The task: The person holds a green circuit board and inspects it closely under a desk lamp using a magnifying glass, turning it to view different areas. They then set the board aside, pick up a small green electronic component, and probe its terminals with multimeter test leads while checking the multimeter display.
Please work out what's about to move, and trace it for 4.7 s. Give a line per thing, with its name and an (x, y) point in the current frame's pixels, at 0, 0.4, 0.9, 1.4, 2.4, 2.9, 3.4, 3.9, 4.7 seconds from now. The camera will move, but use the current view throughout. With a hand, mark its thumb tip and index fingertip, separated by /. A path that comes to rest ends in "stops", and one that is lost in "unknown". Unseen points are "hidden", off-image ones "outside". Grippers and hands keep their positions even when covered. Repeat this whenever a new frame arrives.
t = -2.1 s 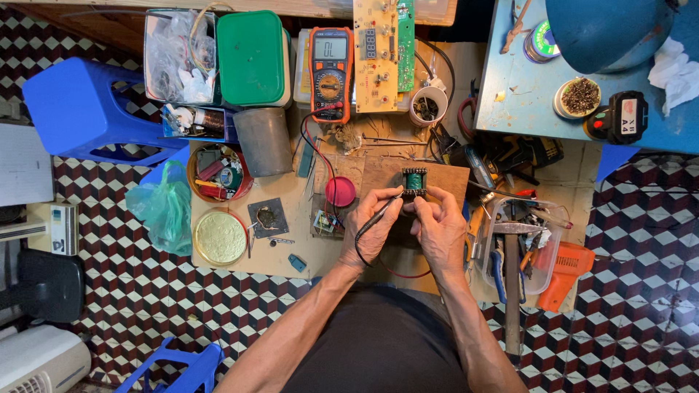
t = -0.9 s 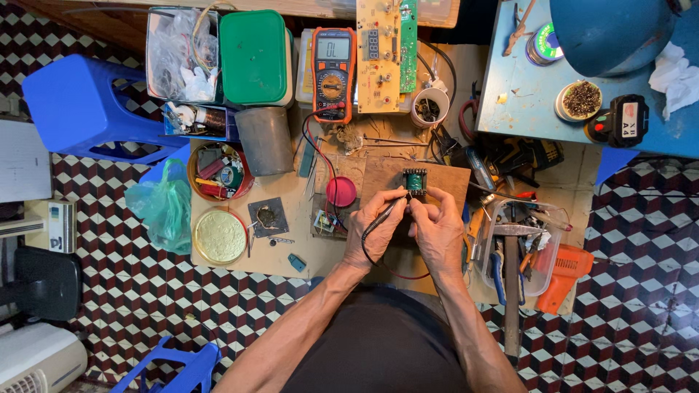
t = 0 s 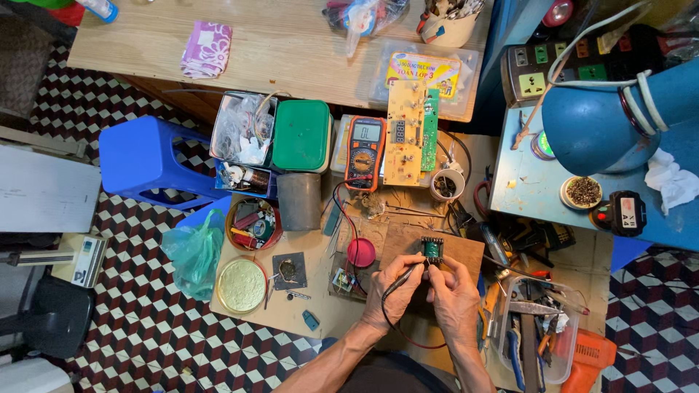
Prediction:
black multimeter probe: (399, 282) (398, 282) (404, 282) (407, 283) (428, 295) (429, 296) (427, 294) (429, 292) (402, 276)
red multimeter probe: (442, 271) (442, 272) (471, 267) (430, 255) (443, 262) (444, 264) (441, 262) (458, 293) (491, 354)
left hand: (419, 268)/(420, 259) (420, 269)/(419, 259) (422, 269)/(421, 259) (428, 271)/(429, 262) (442, 282)/(438, 271) (443, 280)/(438, 271) (442, 276)/(434, 268) (442, 276)/(435, 267) (420, 266)/(414, 251)
right hand: (432, 269)/(439, 258) (432, 269)/(438, 258) (455, 257)/(460, 248) (363, 160)/(374, 153) (369, 160)/(381, 159) (367, 155)/(380, 158) (367, 151)/(378, 156) (366, 150)/(378, 154) (479, 286)/(482, 307)

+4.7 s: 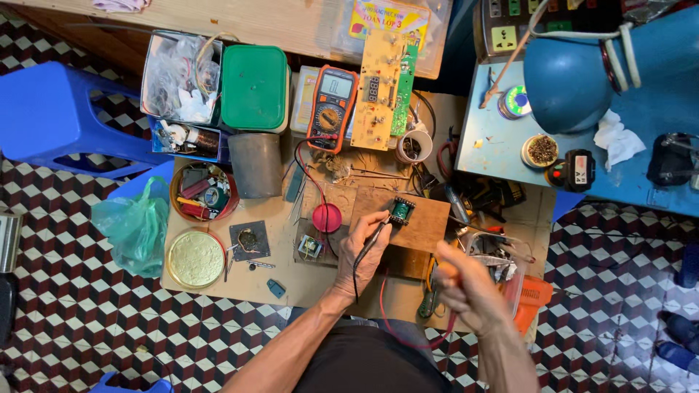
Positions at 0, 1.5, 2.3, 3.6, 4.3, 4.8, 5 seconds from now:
black multimeter probe: (371, 240) (347, 249) (345, 243) (359, 237) (364, 239) stops
red multimeter probe: (454, 306) (393, 261) (387, 258) (410, 236) (402, 237) stops
left hand: (389, 229)/(383, 215) (376, 241)/(382, 234) (373, 237)/(376, 230) (382, 230)/(380, 222) stops
right hand: (444, 245)/(446, 264) (402, 243)/(391, 233) (396, 242)/(383, 233) (406, 235)/(413, 219) (399, 234)/(407, 220) stops

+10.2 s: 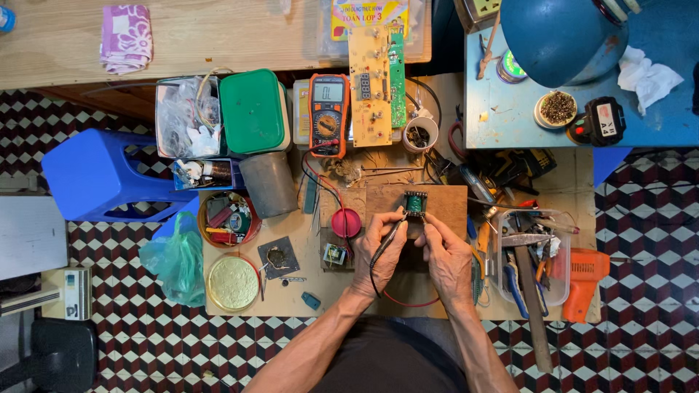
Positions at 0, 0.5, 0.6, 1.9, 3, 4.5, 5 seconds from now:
black multimeter probe: (386, 242) (386, 240) (386, 240) (383, 242) (379, 243) (377, 237) (369, 238)

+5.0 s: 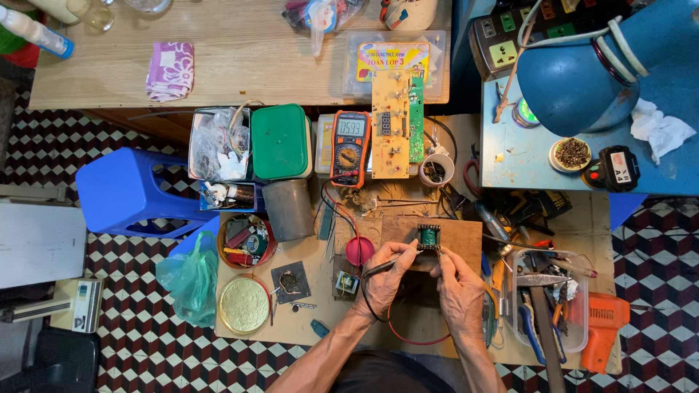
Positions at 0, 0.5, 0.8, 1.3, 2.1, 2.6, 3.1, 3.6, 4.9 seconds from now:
black multimeter probe: (382, 267) (383, 266) (388, 266) (402, 287) (416, 282) (415, 279) (415, 283) (417, 280) (402, 248)
red multimeter probe: (447, 262) (448, 262) (452, 262) (421, 287) (437, 291) (437, 288) (435, 291) (438, 291) (456, 257)
left hand: (411, 252)/(412, 253) (413, 250)/(412, 253) (415, 251)/(415, 250) (401, 274)/(403, 252) (358, 182)/(352, 177) (359, 145)/(348, 152) (362, 145)/(349, 149) (363, 144)/(348, 148) (418, 248)/(420, 236)
right hand: (444, 258)/(438, 248) (444, 258)/(438, 248) (448, 257)/(441, 247) (412, 276)/(412, 276) (418, 293)/(421, 276) (418, 290)/(420, 273) (418, 293)/(420, 277) (419, 290)/(421, 275) (450, 255)/(449, 239)

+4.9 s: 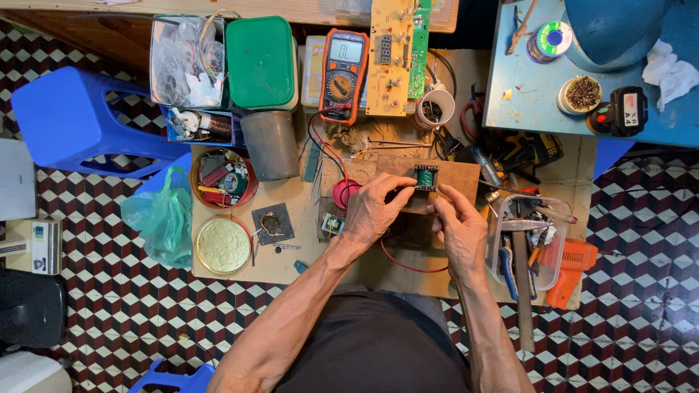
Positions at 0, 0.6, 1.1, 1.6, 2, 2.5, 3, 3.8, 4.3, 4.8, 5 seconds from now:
red multimeter probe: (444, 203) (444, 201) (442, 200) (443, 201) (445, 204) (439, 206) (432, 211) stops
left hand: (410, 192)/(412, 181) (409, 195)/(414, 184) (415, 196)/(414, 188) (413, 196)/(412, 189) (414, 199)/(411, 193) (411, 201)/(408, 194) stops
right hand: (440, 200)/(439, 185) (438, 201)/(438, 186) (437, 199)/(436, 184) (437, 200)/(435, 187) (440, 200)/(435, 190) (435, 203)/(432, 192) stops

